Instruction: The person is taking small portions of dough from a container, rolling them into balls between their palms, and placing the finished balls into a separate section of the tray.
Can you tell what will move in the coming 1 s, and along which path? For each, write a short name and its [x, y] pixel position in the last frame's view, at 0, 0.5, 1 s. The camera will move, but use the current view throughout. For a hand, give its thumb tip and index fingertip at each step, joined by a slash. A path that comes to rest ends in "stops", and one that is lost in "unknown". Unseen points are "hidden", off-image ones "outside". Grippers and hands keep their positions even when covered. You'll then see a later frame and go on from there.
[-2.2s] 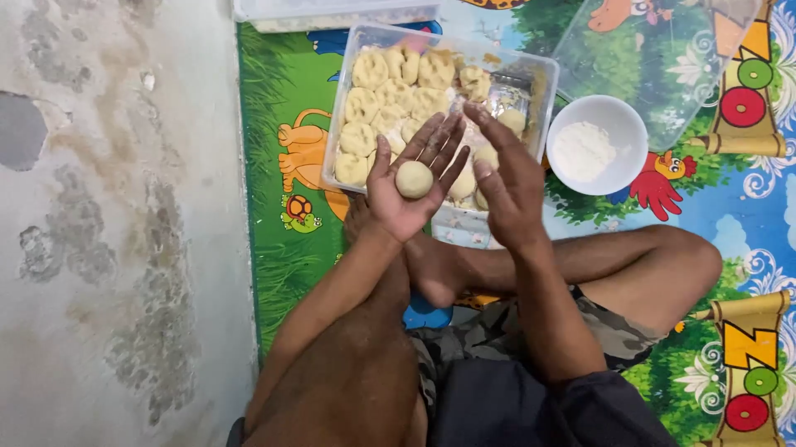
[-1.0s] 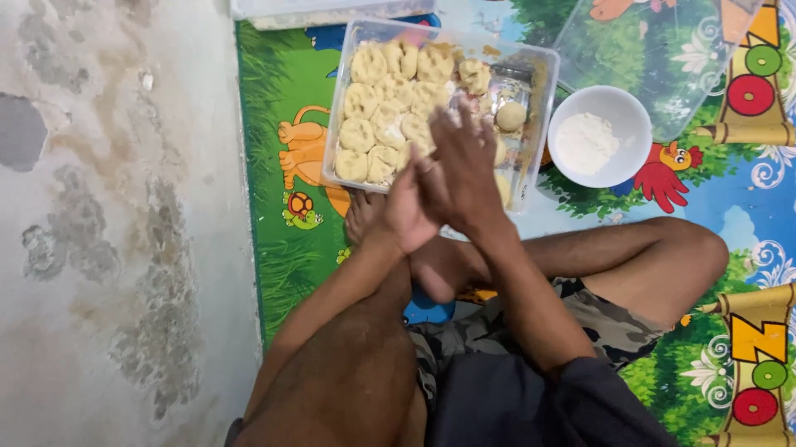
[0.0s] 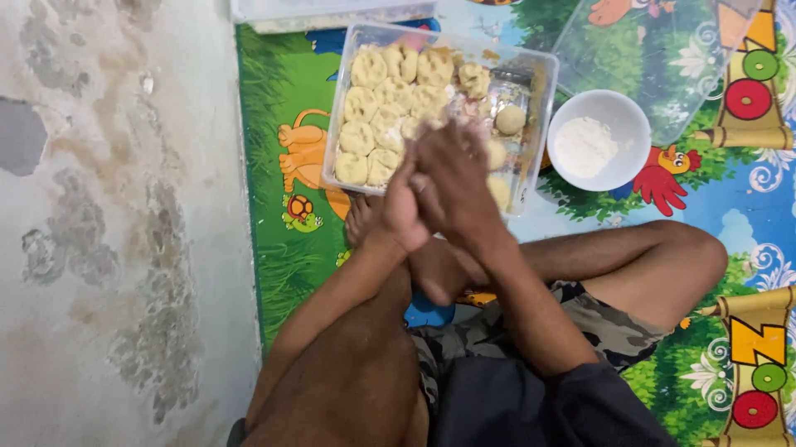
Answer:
left hand: [410, 151]/[445, 149] [432, 154]/[463, 137] [403, 163]/[440, 153]

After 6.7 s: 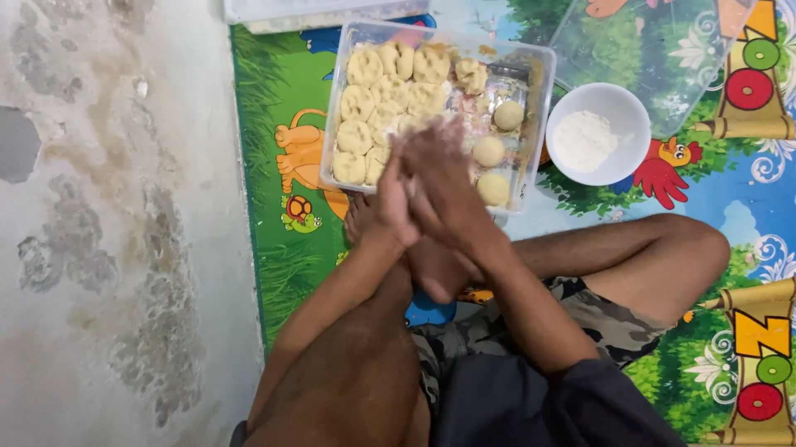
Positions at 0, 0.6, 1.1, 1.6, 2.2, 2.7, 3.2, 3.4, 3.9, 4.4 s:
left hand: [394, 126]/[438, 133] [402, 170]/[410, 177] [413, 155]/[442, 149] [403, 152]/[435, 135] [406, 175]/[425, 139] [411, 155]/[442, 146] [401, 149]/[438, 146] [408, 156]/[432, 136] [377, 133]/[443, 120] [384, 134]/[444, 122]
right hand: [411, 184]/[404, 141] [395, 204]/[387, 160] [404, 180]/[407, 137] [398, 196]/[394, 147] [408, 184]/[412, 130] [417, 179]/[413, 130] [408, 181]/[408, 138] [401, 193]/[395, 149] [484, 150]/[485, 102] [415, 202]/[412, 170]

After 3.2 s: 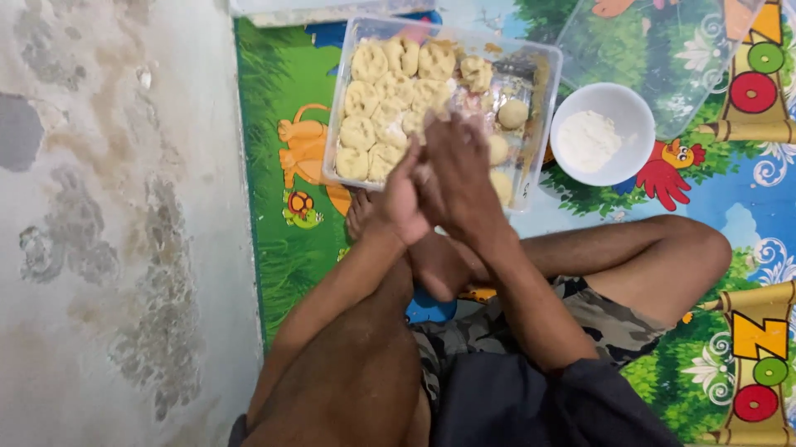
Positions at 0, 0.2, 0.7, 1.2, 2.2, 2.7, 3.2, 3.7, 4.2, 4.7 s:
left hand: [407, 143]/[444, 141] [415, 150]/[440, 131] [385, 126]/[452, 114] [391, 127]/[452, 116] [395, 135]/[421, 169] [417, 174]/[426, 171] [395, 135]/[436, 126] [406, 138]/[441, 130] [435, 168]/[452, 157] [407, 147]/[438, 136]
right hand: [415, 175]/[417, 131] [408, 187]/[403, 142] [494, 145]/[497, 97] [422, 196]/[420, 163] [411, 186]/[402, 145] [412, 181]/[409, 141] [405, 179]/[402, 139] [411, 195]/[397, 148] [418, 170]/[414, 124] [409, 186]/[401, 147]

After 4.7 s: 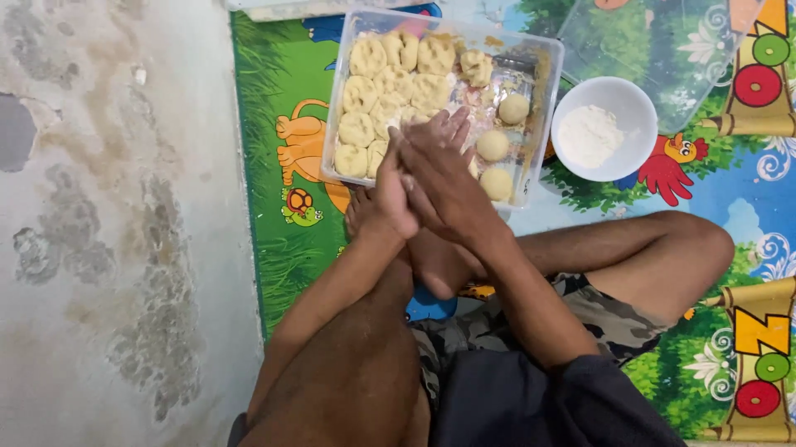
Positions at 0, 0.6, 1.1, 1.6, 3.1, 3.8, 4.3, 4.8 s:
smooth round dough ball: hidden hidden [432, 179] [488, 116] [522, 74] stops
left hand: [404, 140]/[436, 129] [403, 146]/[446, 131] [386, 129]/[456, 118] [413, 140]/[441, 147] [429, 151]/[457, 159] stops
right hand: [406, 180]/[398, 140] [413, 177]/[398, 150] [442, 198]/[440, 150] [474, 123]/[478, 101] [502, 125]/[495, 101] [488, 157]/[488, 132] [511, 133]/[504, 113] [497, 143]/[495, 135]

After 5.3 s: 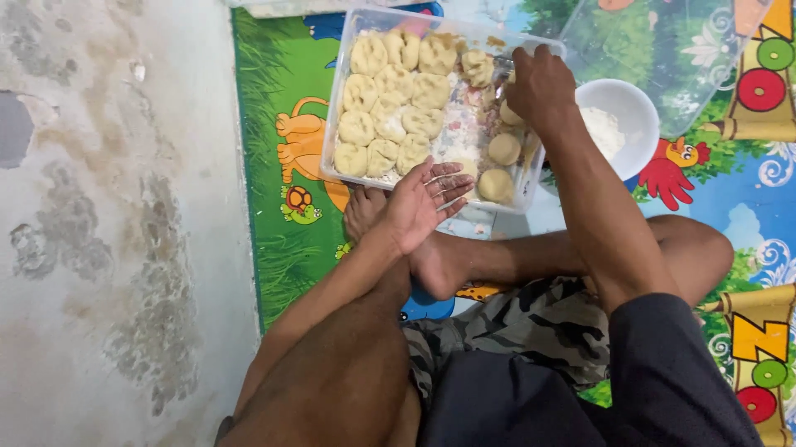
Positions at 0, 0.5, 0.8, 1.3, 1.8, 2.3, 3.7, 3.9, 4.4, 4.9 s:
smooth round dough ball: [511, 112] [511, 112] [511, 112] [511, 112] [503, 113] [520, 89] [515, 99] stops
right hand: [516, 86]/[521, 63] [521, 77]/[513, 58] [512, 75]/[517, 57] [524, 108]/[519, 83] [514, 119]/[504, 109] [532, 100]/[515, 70] [537, 97]/[523, 64] [508, 148]/[499, 118] [492, 159]/[490, 133] [504, 140]/[499, 124]

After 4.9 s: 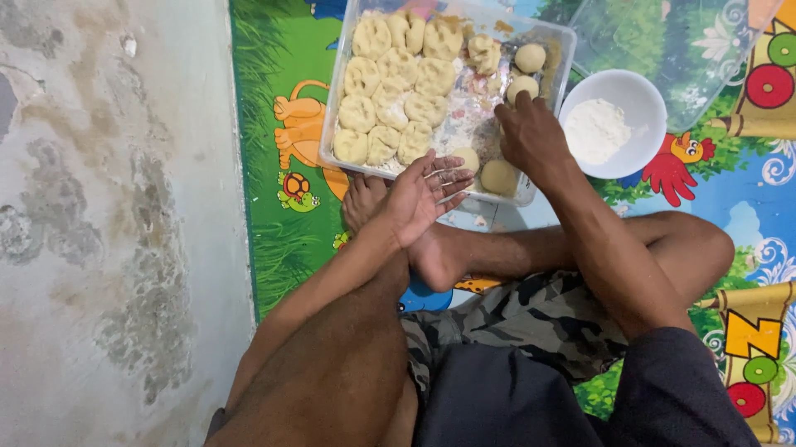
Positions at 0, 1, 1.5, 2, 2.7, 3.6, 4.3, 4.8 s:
smooth round dough ball: [464, 161] [483, 141] [492, 131] [462, 149] [470, 148] stops
right hand: [510, 130]/[505, 113] [462, 173]/[450, 152] [496, 146]/[480, 118] [472, 166]/[457, 143] [482, 185]/[495, 153] [484, 181]/[499, 155] [494, 191]/[495, 168] [496, 188]/[494, 165]

